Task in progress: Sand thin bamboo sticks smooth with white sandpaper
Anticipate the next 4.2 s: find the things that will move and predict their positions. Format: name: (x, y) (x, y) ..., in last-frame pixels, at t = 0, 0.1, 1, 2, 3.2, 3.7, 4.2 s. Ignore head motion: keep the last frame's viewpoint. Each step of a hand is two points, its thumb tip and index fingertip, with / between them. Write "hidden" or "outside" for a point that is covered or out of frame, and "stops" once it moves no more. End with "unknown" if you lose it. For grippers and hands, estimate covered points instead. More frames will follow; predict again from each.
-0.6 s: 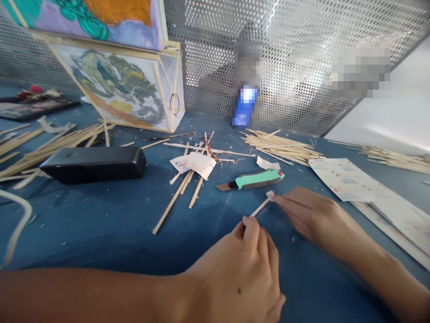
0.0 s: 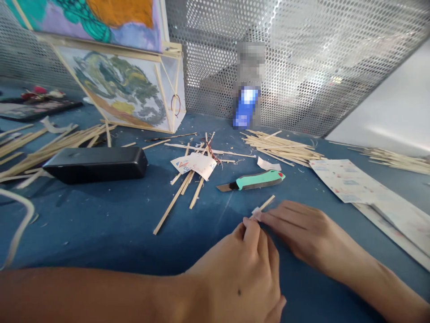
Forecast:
small piece of white sandpaper: (258, 214) (270, 196) (264, 201) (272, 193) (267, 203) (265, 186) (248, 215)
thin bamboo stick: (247, 221) (248, 220) (247, 219) (248, 219) (249, 220) (234, 275) (234, 275)
left hand: (287, 294)/(268, 239) (287, 293)/(267, 240) (287, 293)/(267, 242) (288, 293)/(264, 243) (287, 293)/(265, 241) (273, 175)/(257, 183) (262, 215)/(254, 199)
right hand: (279, 223)/(257, 212) (282, 212)/(263, 203) (279, 215)/(261, 205) (283, 210)/(265, 202) (275, 203)/(268, 203) (269, 192)/(278, 197) (259, 217)/(253, 199)

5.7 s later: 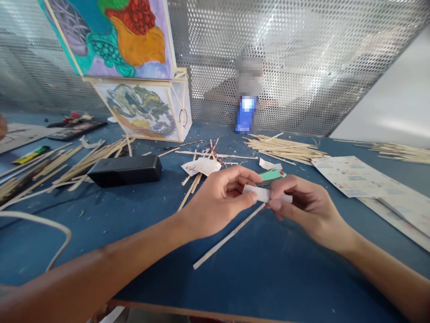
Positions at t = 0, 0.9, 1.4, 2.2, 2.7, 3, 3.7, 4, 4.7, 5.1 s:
thin bamboo stick: (230, 235) (230, 235) (230, 235) (230, 235) (230, 235) (230, 235) (230, 235) (233, 233) (234, 220) (232, 220)
left hand: (264, 199)/(263, 185) (267, 198)/(271, 195) (260, 186)/(261, 185) (262, 189)/(263, 202) (259, 181)/(262, 194) (257, 179)/(256, 194) (258, 191)/(262, 197) (253, 223)/(257, 218) (250, 223)/(256, 210) (250, 224)/(254, 211)
right hand: (271, 201)/(274, 200) (265, 202)/(262, 202) (280, 204)/(267, 183) (267, 200)/(265, 191) (270, 223)/(261, 189) (276, 243)/(253, 199) (268, 196)/(263, 194) (266, 198)/(259, 199) (269, 202)/(258, 198) (268, 192)/(265, 194)

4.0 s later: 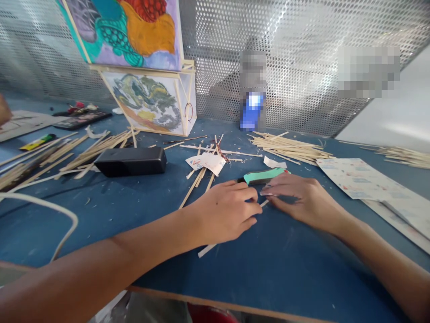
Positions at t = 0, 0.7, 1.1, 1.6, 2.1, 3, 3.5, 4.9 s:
small piece of white sandpaper: (270, 194) (269, 187) (271, 188) (266, 187) (264, 191) (258, 195) (270, 189) (254, 196)
thin bamboo stick: (236, 226) (238, 214) (236, 214) (233, 215) (234, 217) (235, 212) (238, 213) (238, 210)
left hand: (257, 218)/(260, 214) (254, 218)/(259, 206) (253, 219)/(257, 207) (254, 218)/(258, 205) (253, 220)/(260, 204) (252, 223)/(259, 205) (216, 230)/(244, 216) (207, 244)/(241, 218)
right hand: (270, 194)/(262, 195) (273, 198)/(262, 194) (272, 189)/(269, 191) (268, 190)/(263, 185) (274, 200)/(262, 198) (273, 198)/(261, 197) (277, 195)/(267, 194) (260, 202)/(251, 206)

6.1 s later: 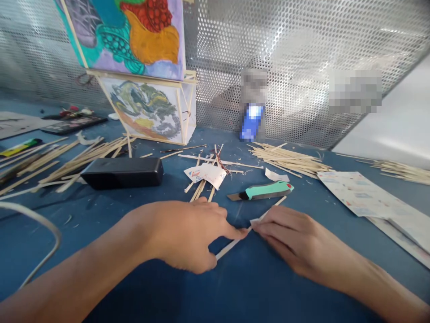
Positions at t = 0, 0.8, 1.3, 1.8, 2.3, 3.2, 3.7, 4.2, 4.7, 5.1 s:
small piece of white sandpaper: (255, 223) (265, 211) (260, 217) (261, 215) (260, 219) (258, 218) (254, 226) (266, 210) (257, 223) (256, 225)

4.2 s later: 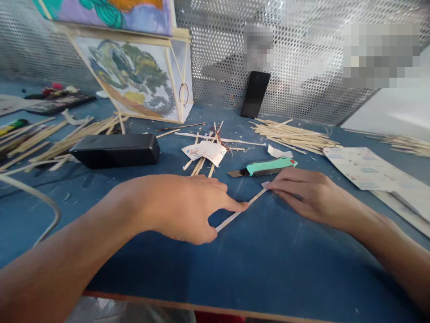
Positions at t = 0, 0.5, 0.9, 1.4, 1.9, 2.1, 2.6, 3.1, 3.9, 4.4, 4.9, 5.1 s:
small piece of white sandpaper: (266, 186) (257, 199) (255, 201) (267, 187) (257, 196) (264, 188) (261, 193) (258, 197) (258, 195) (264, 187) (259, 194) (260, 192)
right hand: (274, 200)/(257, 197) (272, 203)/(258, 202) (270, 205)/(256, 206) (273, 199)/(259, 197) (271, 203)/(258, 199) (272, 200)/(261, 197) (272, 203)/(261, 201) (272, 204)/(259, 203) (268, 202)/(256, 202) (270, 195)/(258, 197) (268, 200)/(259, 204) (266, 201)/(256, 204)

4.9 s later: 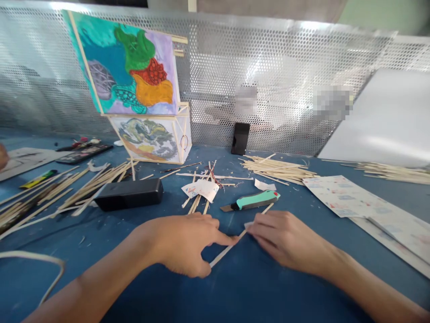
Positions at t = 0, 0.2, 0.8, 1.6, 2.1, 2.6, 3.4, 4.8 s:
small piece of white sandpaper: (249, 226) (249, 224) (247, 229) (250, 226) (246, 230) (255, 216) stops
right hand: (256, 231)/(250, 235) (254, 232)/(248, 236) (255, 234)/(250, 239) (258, 231)/(251, 235) (256, 231)/(249, 234) (258, 225)/(251, 227) (257, 230)/(250, 231) (257, 225)/(251, 227)

